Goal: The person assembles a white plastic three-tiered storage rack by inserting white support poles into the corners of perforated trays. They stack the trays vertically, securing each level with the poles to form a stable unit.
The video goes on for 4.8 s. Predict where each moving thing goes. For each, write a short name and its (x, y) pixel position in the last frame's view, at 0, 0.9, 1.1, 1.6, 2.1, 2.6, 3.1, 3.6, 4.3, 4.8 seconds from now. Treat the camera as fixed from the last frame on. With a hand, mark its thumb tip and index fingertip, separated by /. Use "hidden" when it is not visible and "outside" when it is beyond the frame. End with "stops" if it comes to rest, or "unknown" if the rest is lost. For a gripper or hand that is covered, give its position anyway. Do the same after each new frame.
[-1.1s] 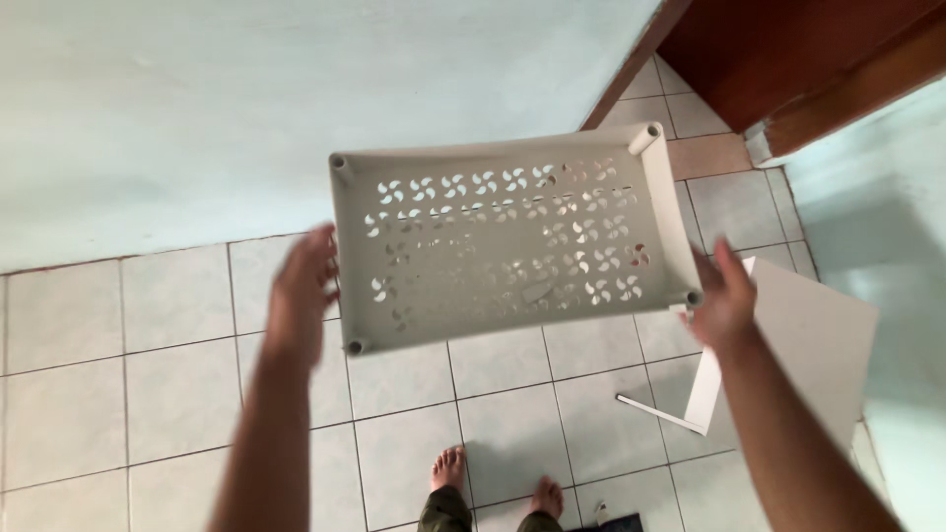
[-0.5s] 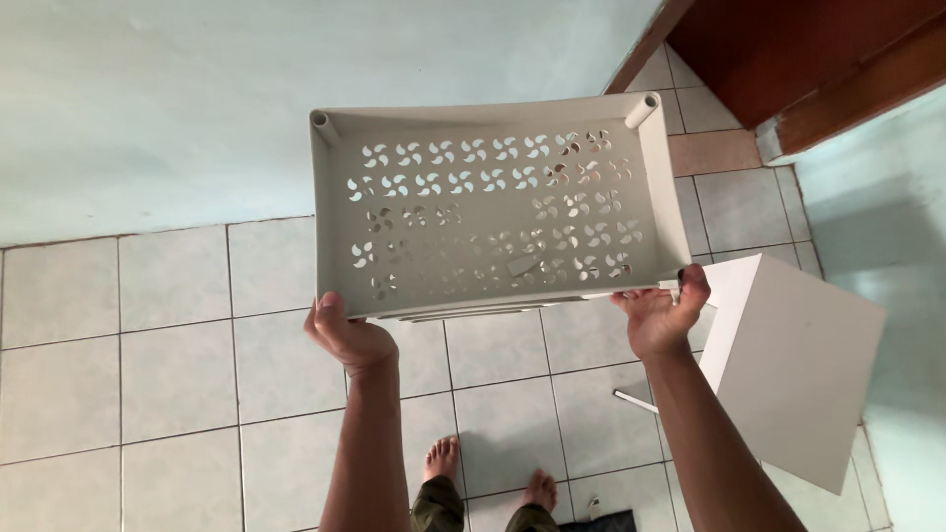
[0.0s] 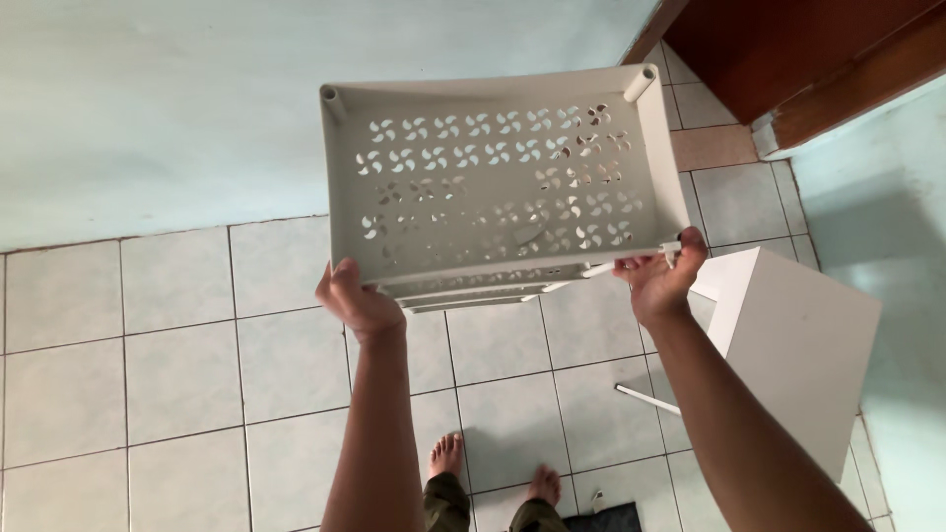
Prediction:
white plastic tiered storage rack: (500, 189) (501, 172) (498, 172) (503, 169) (498, 166) (501, 164) stops
small white plastic hook: (667, 251) (667, 251) (667, 251) (639, 233) (555, 243) (557, 242) (496, 207) (502, 235) stops
left hand: (345, 264)/(362, 280) (424, 223)/(367, 233) (424, 223)/(366, 235) (427, 223)/(373, 239) (427, 219)/(373, 234) (424, 215)/(371, 228) (425, 205)/(368, 221) (433, 213)/(370, 228) stops
right hand: (690, 227)/(643, 245) (639, 223)/(658, 218) (640, 243)/(684, 227) (637, 232)/(643, 231) (569, 245)/(574, 237) (574, 226)/(564, 212) (511, 206)/(516, 188) (520, 231)/(537, 211) (520, 223)/(530, 211) (512, 227)/(517, 221)

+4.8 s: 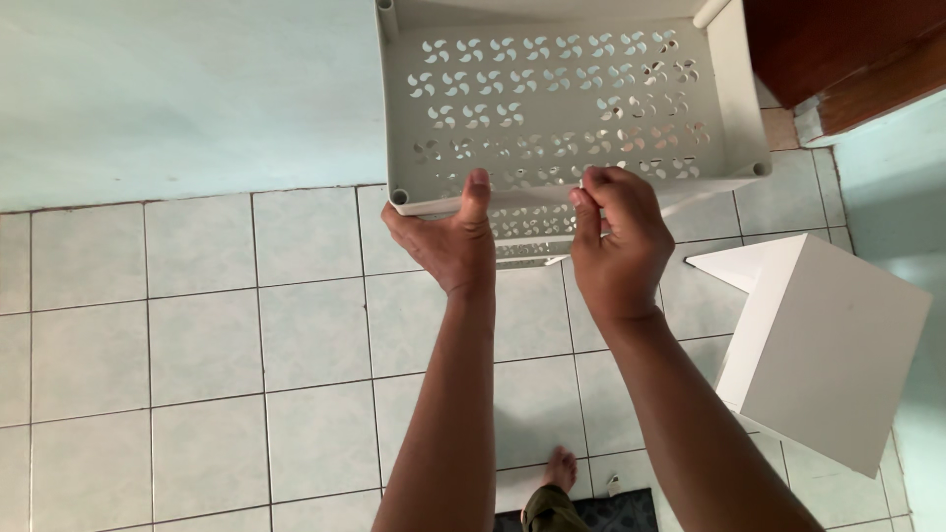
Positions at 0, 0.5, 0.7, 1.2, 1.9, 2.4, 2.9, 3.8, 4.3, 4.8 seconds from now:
white plastic tiered storage rack: (562, 111) (557, 121) (552, 121) (548, 126) (552, 118) (540, 130) (537, 122) (519, 96) (505, 117) (505, 117)
small white plastic hook: (751, 184) (751, 184) (751, 184) (650, 180) (592, 187) (555, 150) stops
left hand: (485, 165)/(408, 183) (437, 171)/(415, 176) (398, 171)/(431, 181) (407, 172)/(434, 176) (409, 167)/(436, 188) (396, 173)/(421, 197) (379, 176)/(407, 174) (376, 134)/(407, 160) (412, 255)/(392, 253) (443, 502)/(433, 504)
right hand: (578, 185)/(586, 178) (785, 152)/(763, 148) (762, 155)/(720, 151) (674, 202)/(687, 151) (606, 180)/(598, 168) (751, 154)/(717, 140) (769, 179)/(697, 183) (733, 126)/(677, 128) (674, 211)/(670, 208) (656, 458)/(656, 457)

